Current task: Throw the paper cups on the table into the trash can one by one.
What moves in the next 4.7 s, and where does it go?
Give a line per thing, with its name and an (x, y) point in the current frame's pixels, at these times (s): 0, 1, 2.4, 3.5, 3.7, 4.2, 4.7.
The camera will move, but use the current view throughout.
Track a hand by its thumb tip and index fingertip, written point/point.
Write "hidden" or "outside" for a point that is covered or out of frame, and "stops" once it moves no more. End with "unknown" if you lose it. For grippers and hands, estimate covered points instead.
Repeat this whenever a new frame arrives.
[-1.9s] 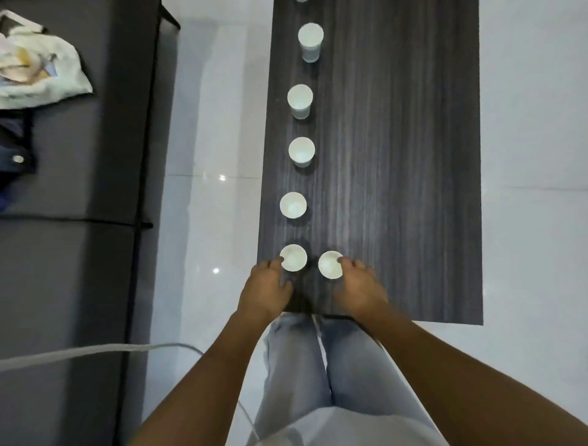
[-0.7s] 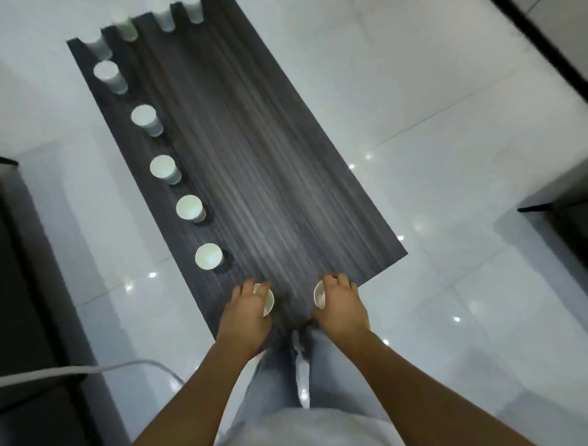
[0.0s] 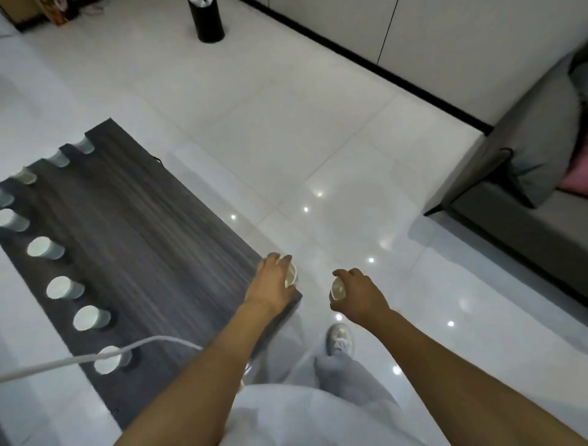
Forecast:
white paper cup: (288, 273) (286, 91) outside outside outside outside outside
white paper cup: (337, 290) (327, 93) outside outside outside outside outside
left hand: (293, 282)/(287, 252) (289, 94)/(282, 80) outside outside outside outside outside
right hand: (329, 301)/(334, 271) (323, 99)/(322, 86) outside outside outside outside outside

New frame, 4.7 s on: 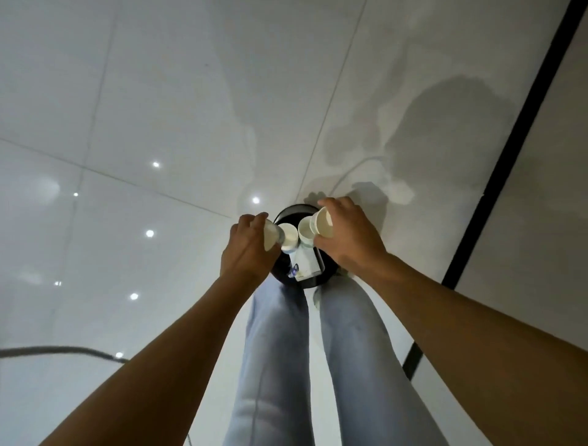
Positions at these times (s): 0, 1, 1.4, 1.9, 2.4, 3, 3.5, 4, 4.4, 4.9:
white paper cup: (272, 235) (288, 234) (284, 237) stops
white paper cup: (322, 223) (305, 229) stops
left hand: (278, 240)/(264, 210) (292, 238)/(280, 216) (236, 260)/(223, 245) outside outside outside outside outside outside outside
right hand: (316, 235)/(320, 198) (304, 238)/(298, 207) (269, 252)/(250, 213) outside outside outside outside outside outside outside

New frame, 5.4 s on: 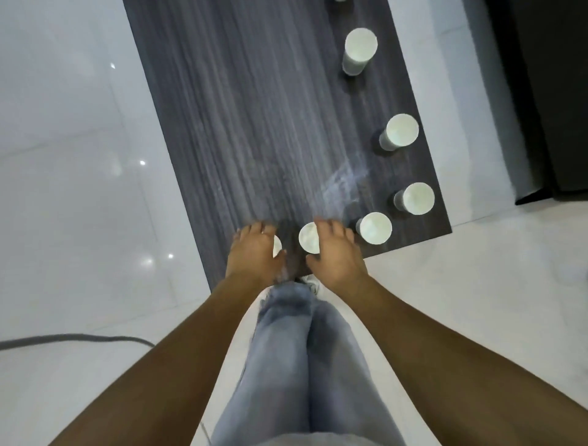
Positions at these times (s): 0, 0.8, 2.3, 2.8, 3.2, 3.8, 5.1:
white paper cup: (272, 246) (249, 275) outside outside outside outside outside
white paper cup: (313, 238) (297, 260) outside outside outside outside outside
left hand: (284, 247)/(274, 223) (256, 284)/(244, 249) outside outside outside outside outside
right hand: (310, 253)/(317, 215) (282, 275)/(280, 240) outside outside outside outside outside

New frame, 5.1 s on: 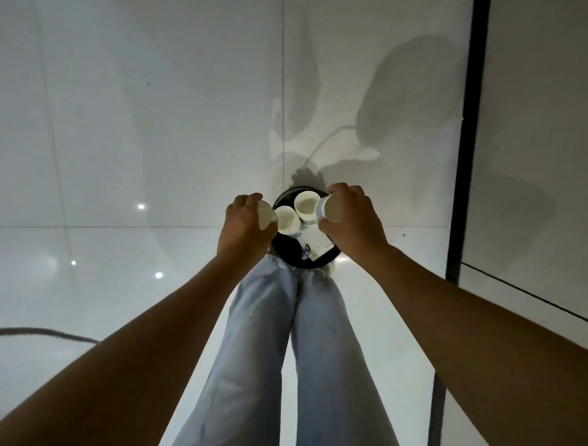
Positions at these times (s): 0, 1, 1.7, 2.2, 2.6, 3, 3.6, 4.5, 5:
white paper cup: (266, 214) (294, 215) (284, 221) stops
white paper cup: (328, 209) (312, 213) hidden hidden hidden hidden hidden hidden hidden
left hand: (276, 218)/(259, 193) (302, 219)/(289, 197) (243, 231)/(227, 199) outside outside outside outside outside outside
right hand: (321, 221)/(329, 190) (304, 220)/(299, 186) (277, 234)/(262, 196) outside outside outside outside outside outside

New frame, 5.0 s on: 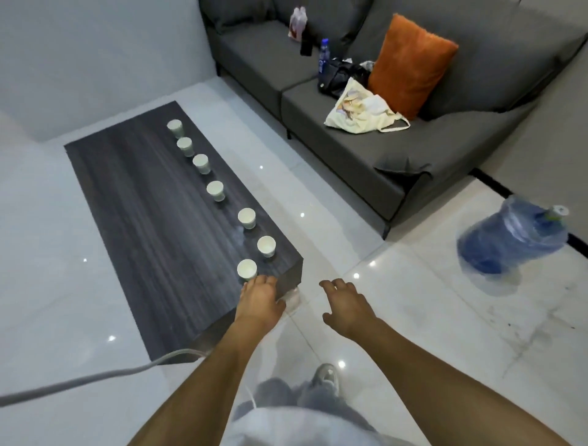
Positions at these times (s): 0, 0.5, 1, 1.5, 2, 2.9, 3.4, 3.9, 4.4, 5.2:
white paper cup with green print: (247, 269) (247, 269) (247, 269) (249, 268) (254, 278) (187, 410) outside outside hidden hidden
white paper cup: (266, 246) (266, 246) (266, 246) (266, 248) (271, 259) (187, 365) outside outside outside hidden
left hand: (283, 297)/(276, 280) (248, 265)/(238, 257) (243, 250)/(235, 248) (260, 258)/(247, 250) (258, 273)/(246, 262) (188, 400)/(159, 405) outside outside unknown
right hand: (327, 310)/(322, 279) (289, 251)/(285, 234) (271, 236)/(265, 223) (266, 254)/(255, 238) (271, 264)/(257, 253) (194, 373)/(162, 373) outside outside unknown

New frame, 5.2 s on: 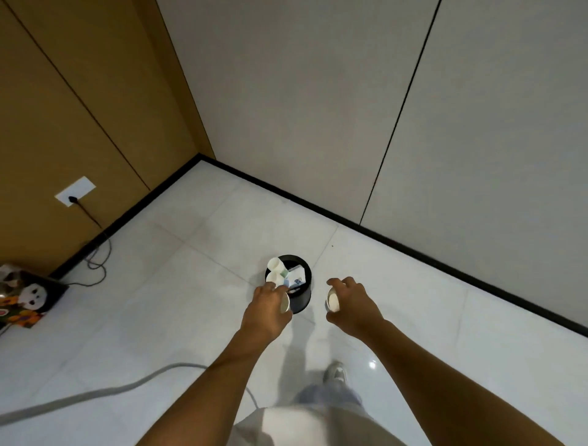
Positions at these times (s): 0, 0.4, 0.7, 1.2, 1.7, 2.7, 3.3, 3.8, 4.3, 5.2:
white paper cup with green print: (284, 302) (264, 258) (243, 238) (240, 234) (257, 262) (264, 270) hidden hidden hidden hidden
white paper cup: (333, 301) (304, 244) (278, 219) (262, 211) (265, 247) (266, 259) hidden hidden hidden hidden
left hand: (290, 306)/(287, 282) (269, 258)/(260, 248) (249, 236)/(238, 230) (242, 230)/(230, 231) (259, 259)/(248, 262) (271, 269)/(255, 274) (240, 280)/(226, 288) outside outside unknown
right hand: (329, 312)/(328, 280) (304, 251)/(297, 231) (278, 227)/(271, 211) (263, 217)/(255, 208) (267, 250)/(257, 245) (271, 259)/(255, 259) (252, 267)/(232, 274) (232, 437)/outside outside unknown

